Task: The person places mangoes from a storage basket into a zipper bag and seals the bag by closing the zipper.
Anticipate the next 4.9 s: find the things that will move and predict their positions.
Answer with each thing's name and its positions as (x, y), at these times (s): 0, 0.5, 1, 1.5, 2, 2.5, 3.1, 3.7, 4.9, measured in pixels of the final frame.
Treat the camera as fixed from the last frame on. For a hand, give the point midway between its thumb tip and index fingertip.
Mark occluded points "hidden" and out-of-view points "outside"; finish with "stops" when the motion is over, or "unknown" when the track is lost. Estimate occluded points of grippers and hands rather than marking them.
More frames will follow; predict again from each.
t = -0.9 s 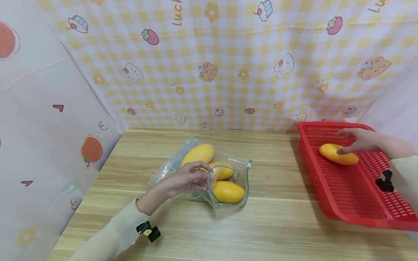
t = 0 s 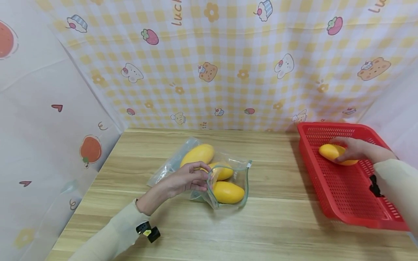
long yellow mango: (338, 154) (338, 156) (338, 157) (343, 152) (340, 144) (339, 142) (341, 139) (335, 137) (313, 146)
right hand: (332, 153) (330, 157) (330, 158) (335, 150) (335, 140) (334, 137) (338, 131) (332, 129) (309, 141)

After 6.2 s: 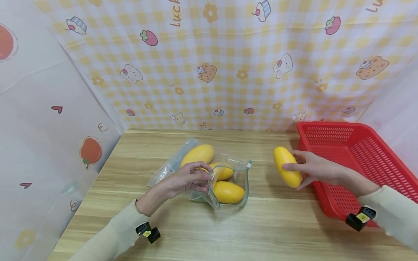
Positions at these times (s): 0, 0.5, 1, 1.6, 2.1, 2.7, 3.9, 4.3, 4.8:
long yellow mango: (287, 167) (279, 179) (270, 190) (263, 194) (244, 193) (194, 158) stops
left hand: (209, 176) (209, 176) (211, 178) (211, 177) (212, 177) (210, 174) (216, 184) (220, 188) (220, 189)
right hand: (283, 163) (274, 174) (266, 185) (258, 190) (240, 190) (260, 171) (262, 169) (260, 173) (256, 171)

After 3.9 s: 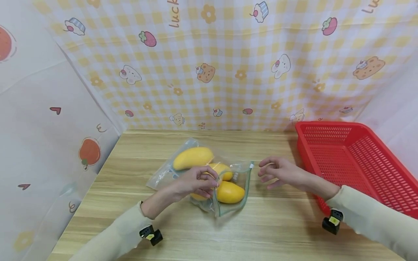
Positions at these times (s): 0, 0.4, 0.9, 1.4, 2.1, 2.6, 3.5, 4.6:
left hand: (215, 184) (219, 187) (219, 189) (220, 200) (217, 217) (216, 225) (216, 203) (217, 186)
right hand: (260, 169) (259, 172) (254, 170) (254, 166) (252, 165) (253, 165) (251, 171) (251, 175)

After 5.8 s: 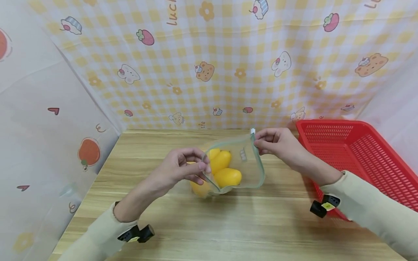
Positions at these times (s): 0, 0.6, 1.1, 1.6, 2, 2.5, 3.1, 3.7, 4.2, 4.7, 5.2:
long yellow mango: (210, 157) (208, 157) (208, 159) (208, 161) (209, 165) (212, 167) (213, 168) (214, 168) (214, 168) (214, 168) (205, 172)
clear zipper bag with green seal: (226, 165) (225, 161) (225, 158) (226, 157) (229, 162) (239, 174) (242, 177) (241, 177) (241, 178) (240, 177) (232, 170)
left hand: (205, 167) (200, 157) (196, 150) (192, 147) (210, 153) (212, 164) (218, 136) (234, 137) (237, 139) (234, 138) (219, 128)
right hand: (252, 143) (251, 129) (252, 123) (254, 118) (256, 122) (254, 132) (253, 139) (250, 143) (248, 145) (253, 153) (268, 156)

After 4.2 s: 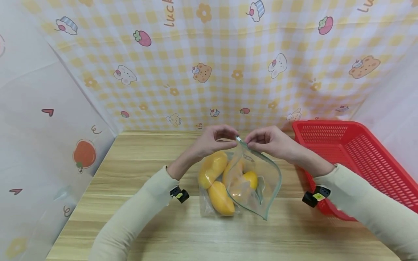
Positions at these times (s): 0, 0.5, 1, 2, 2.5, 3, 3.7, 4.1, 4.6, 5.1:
long yellow mango: (212, 169) (212, 169) (203, 173) (195, 183) (195, 188) (217, 188) (226, 183) (229, 187) stops
clear zipper bag with green seal: (239, 178) (237, 177) (230, 171) (220, 164) (223, 161) (234, 153) (227, 162) (227, 166) stops
left hand: (235, 140) (232, 139) (217, 129) (191, 127) (182, 119) (180, 117) (199, 135) (204, 138) stops
right hand: (245, 146) (250, 154) (265, 156) (270, 150) (274, 132) (283, 106) (261, 122) (235, 133) (213, 141) (210, 141)

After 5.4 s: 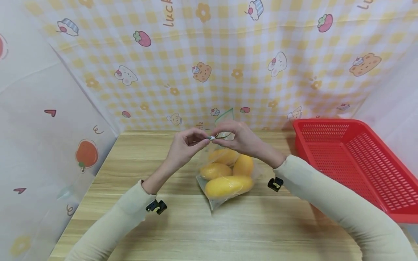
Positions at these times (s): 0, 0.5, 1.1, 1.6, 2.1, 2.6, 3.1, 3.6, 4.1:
left hand: (206, 140) (205, 141) (203, 141) (203, 142) (203, 143) (204, 144) (203, 145) (202, 144) (196, 140)
right hand: (209, 141) (209, 143) (213, 143) (213, 144) (214, 146) (216, 146) (219, 146) (220, 146) (225, 144)

